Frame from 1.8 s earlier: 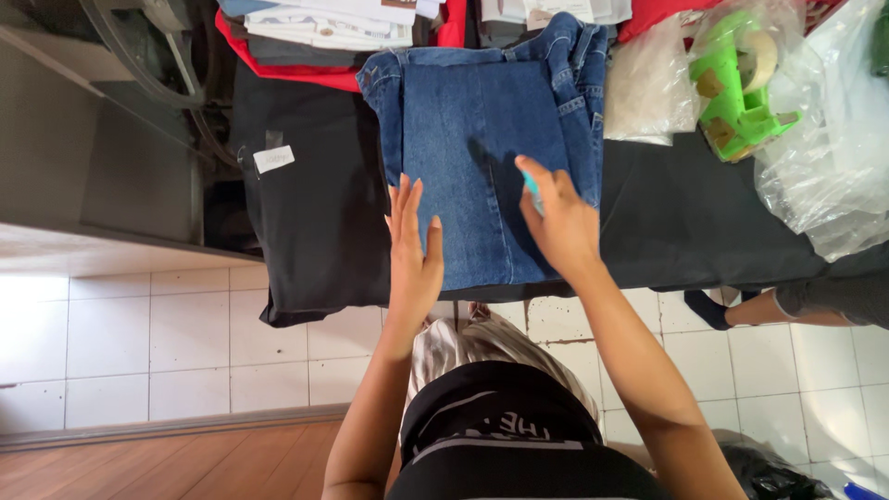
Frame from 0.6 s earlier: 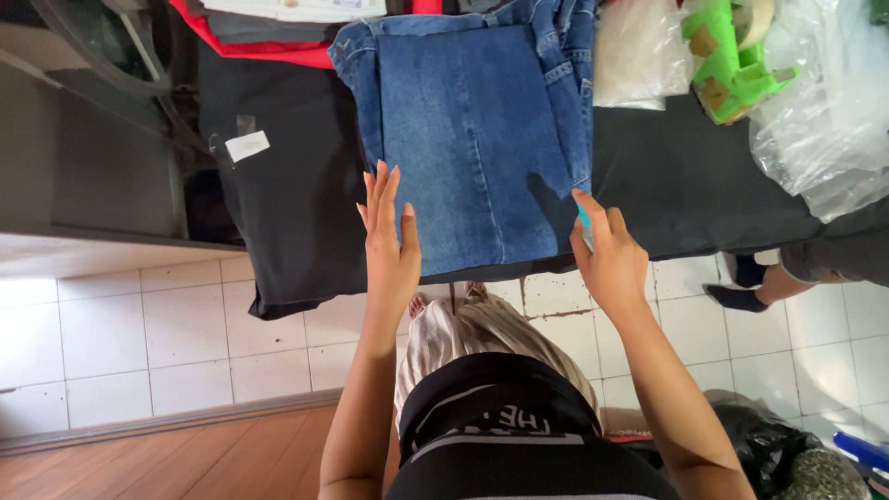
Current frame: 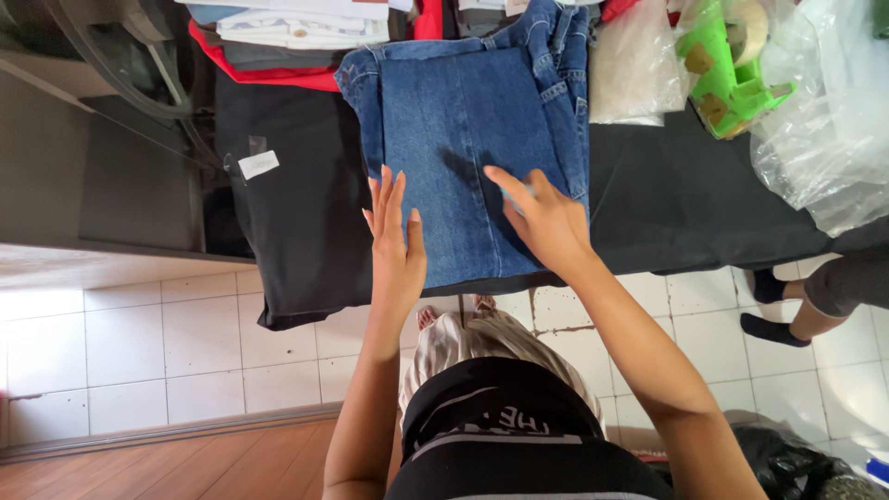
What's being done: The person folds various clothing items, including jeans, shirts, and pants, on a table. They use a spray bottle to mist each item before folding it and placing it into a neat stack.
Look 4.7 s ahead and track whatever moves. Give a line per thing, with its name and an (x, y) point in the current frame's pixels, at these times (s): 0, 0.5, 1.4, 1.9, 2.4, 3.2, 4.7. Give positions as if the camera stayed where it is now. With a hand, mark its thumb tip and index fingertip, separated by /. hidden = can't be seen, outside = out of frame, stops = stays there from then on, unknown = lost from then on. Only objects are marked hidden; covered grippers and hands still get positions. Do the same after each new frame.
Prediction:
small spray bottle with turquoise nozzle: (544, 174) (494, 117) (557, 159) (564, 196) (594, 213) (561, 220) (568, 225)
right hand: (510, 202)/(496, 169) (486, 115)/(481, 79) (546, 152)/(552, 121) (553, 191)/(557, 160) (588, 176)/(586, 166) (535, 191)/(537, 200) (580, 182)/(554, 196)

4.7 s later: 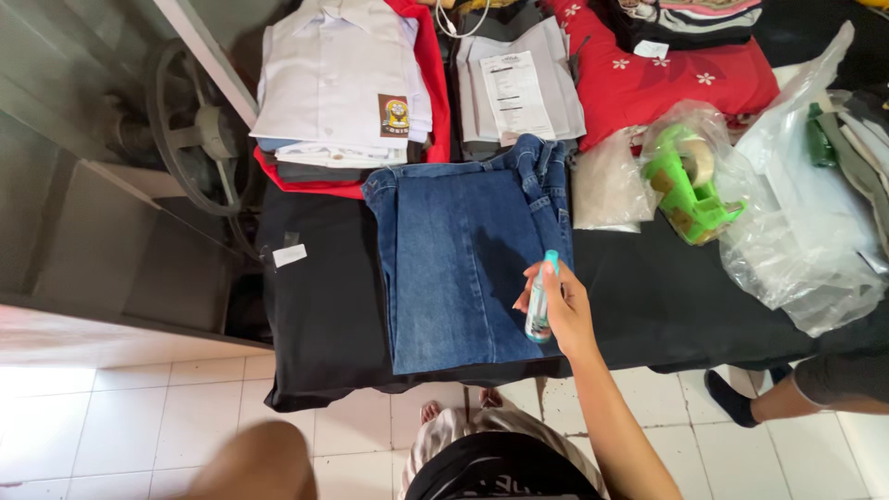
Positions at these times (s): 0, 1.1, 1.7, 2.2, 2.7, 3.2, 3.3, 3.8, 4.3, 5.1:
small spray bottle with turquoise nozzle: (540, 300) (511, 243) (507, 291) (553, 294) (589, 317) (609, 319) (600, 313) (568, 293) (558, 300) (595, 325)
folded blue jeans: (469, 258) (469, 258) (469, 258) (469, 258) (469, 258) (471, 241) (474, 240) (457, 225) stops
left hand: (311, 290)/(266, 247) (415, 300)/(402, 272) (395, 295)/(387, 266) (391, 291)/(384, 263) (534, 332)/(530, 291) (571, 314)/(571, 280) (549, 288)/(550, 263) (476, 257)/(482, 231) (482, 250)/(489, 226) (452, 229)/(460, 204)
right hand: (547, 263)/(529, 275) (486, 225)/(500, 255) (475, 279)/(499, 306) (525, 271)/(533, 305) (608, 271)/(580, 306) (640, 281)/(599, 305) (623, 270)/(589, 297) (572, 252)/(557, 290) (548, 270)/(547, 304) (568, 301)/(571, 331)

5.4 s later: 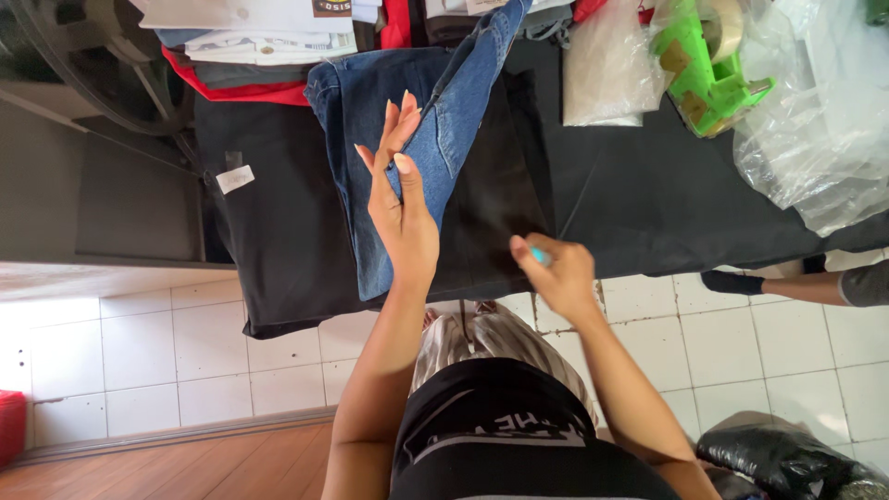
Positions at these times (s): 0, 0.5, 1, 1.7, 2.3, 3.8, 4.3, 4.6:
small spray bottle with turquoise nozzle: (542, 257) (552, 226) (601, 284) (545, 253) (564, 254) (313, 130) (304, 143) (304, 143)
folded blue jeans: (406, 142) (411, 148) (447, 156) (416, 141) (428, 153) (537, 82) stops
folded black garment: (489, 208) (489, 208) (491, 189) (494, 161) hidden hidden hidden hidden
white collared shirt with brown badge: (253, 12) (253, 12) (253, 12) (253, 12) (253, 12) (253, 12) (253, 12) outside
left hand: (404, 154)/(418, 118) (456, 171)/(473, 138) (573, 259)/(557, 196) (473, 189)/(467, 150) (528, 228)/(520, 178) (267, 175)/(240, 145) (183, 121)/(189, 101) (196, 61)/(208, 43)
right hand: (513, 238)/(525, 253) (552, 185)/(543, 228) (611, 233)/(588, 270) (564, 198)/(536, 236) (585, 198)/(554, 234) (329, 167)/(286, 159) (284, 111)/(270, 92) (335, 17)/(342, 37)

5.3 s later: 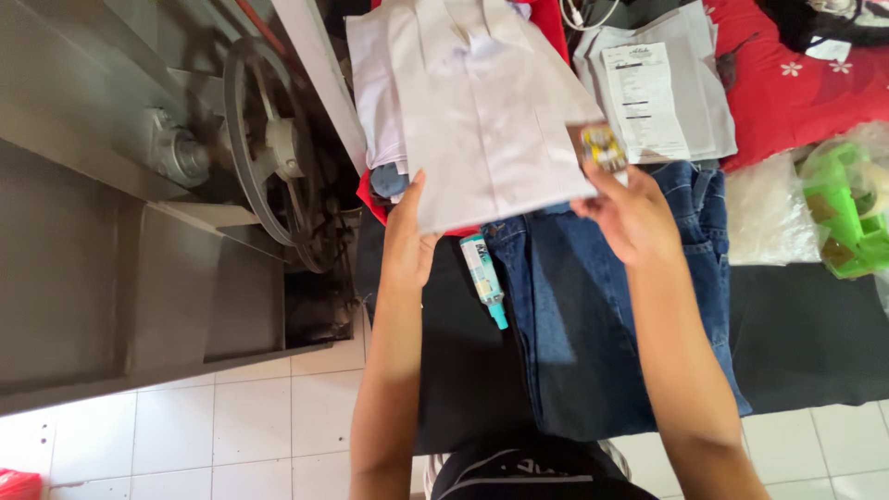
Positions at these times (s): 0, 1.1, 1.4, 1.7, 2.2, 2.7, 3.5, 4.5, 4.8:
small spray bottle with turquoise nozzle: (483, 278) (483, 278) (483, 278) (483, 278) (483, 278) (480, 271) (612, 335) (645, 369) (690, 293)
white collared shirt with brown badge: (486, 111) (615, 308) (613, 322) (622, 322) (616, 313) stops
left hand: (417, 181)/(440, 173) (574, 406)/(562, 382) (569, 419)/(536, 390) (579, 367)/(539, 338) (555, 273)/(553, 243) (499, 286)/(463, 258) (633, 348)/(613, 294) (643, 336)/(616, 325) (574, 304)/(575, 308)
right hand: (591, 178)/(585, 169) (716, 387)/(714, 358) (704, 405)/(705, 377) (694, 353)/(705, 319) (676, 260)/(667, 232) (573, 313)/(559, 285) (599, 370)/(608, 310) (648, 367)/(617, 288) (669, 290)/(703, 245)

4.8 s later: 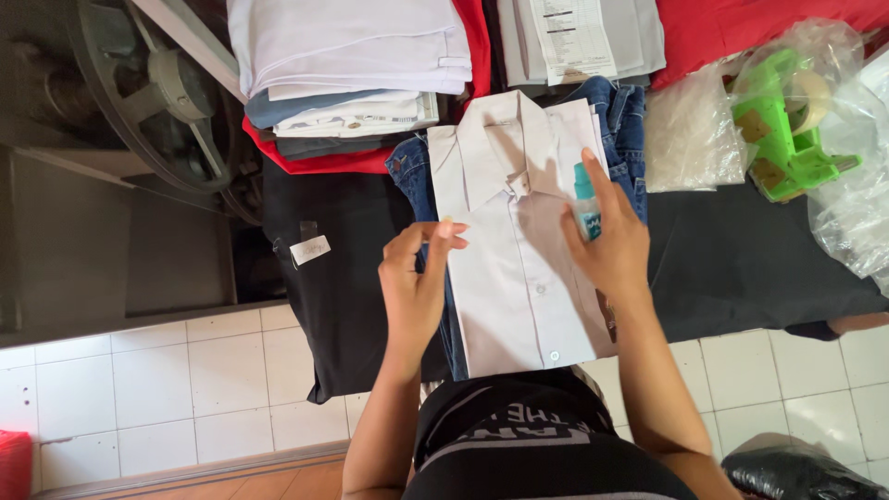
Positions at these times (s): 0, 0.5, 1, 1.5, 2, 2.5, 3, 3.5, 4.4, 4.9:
small spray bottle with turquoise nozzle: (589, 208) (578, 236) (590, 303) (630, 350) (610, 286) (590, 223) (529, 159) (435, 78) (430, 50) outside
folded white pants: (350, 42) (350, 42) (350, 42) (350, 42) (350, 42) (350, 42) (350, 42) (350, 42) (350, 42) outside
left hand: (450, 224)/(459, 230) (437, 227)/(457, 233) (452, 255)/(469, 252) (495, 293)/(493, 272) (460, 305)/(453, 278) (439, 292)/(444, 271) (407, 231)/(409, 213) (389, 174)/(382, 157) (404, 115)/(395, 88) (386, 98)/(342, 70)
right hand: (567, 207)/(589, 152) (566, 240)/(567, 201) (577, 308)/(575, 266) (616, 347)/(617, 320) (570, 348)/(555, 321) (584, 231)/(582, 192) (505, 164)/(516, 117) (432, 105)/(418, 34) (435, 77)/(410, 13) (421, 24)/outside

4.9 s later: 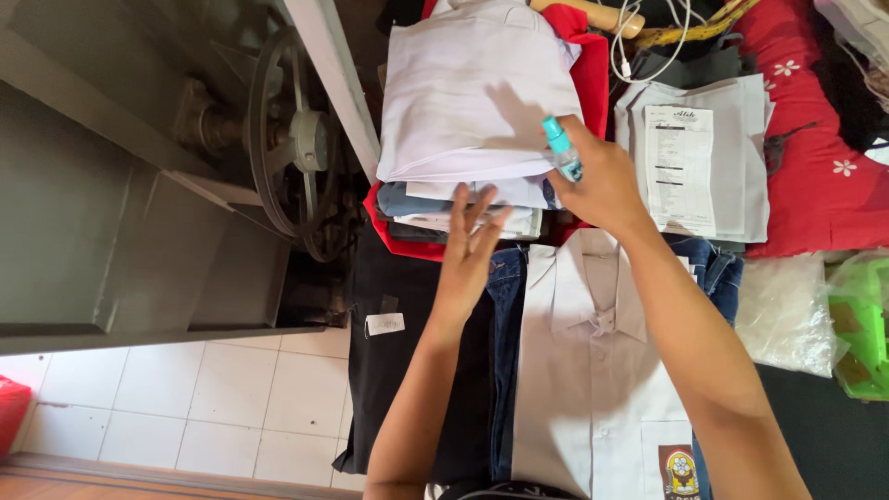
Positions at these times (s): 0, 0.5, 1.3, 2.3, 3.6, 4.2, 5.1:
small spray bottle with turquoise nozzle: (564, 153) (624, 276) (750, 437) outside outside outside (640, 425)
folded white pants: (479, 106) (512, 173) (626, 351) (613, 418) (607, 403) stops
left hand: (496, 225)/(459, 184) (439, 216)/(442, 204) (504, 354)/(501, 320) (523, 447)/(499, 411) (662, 483)/(649, 430) (632, 352)/(622, 307) (543, 437)/(506, 369)
right hand: (548, 169)/(552, 127) (588, 278)/(602, 243) (713, 415)/(709, 383) (694, 479)/(702, 447) outside/(726, 455) outside/(714, 427) (620, 420)/(632, 381)

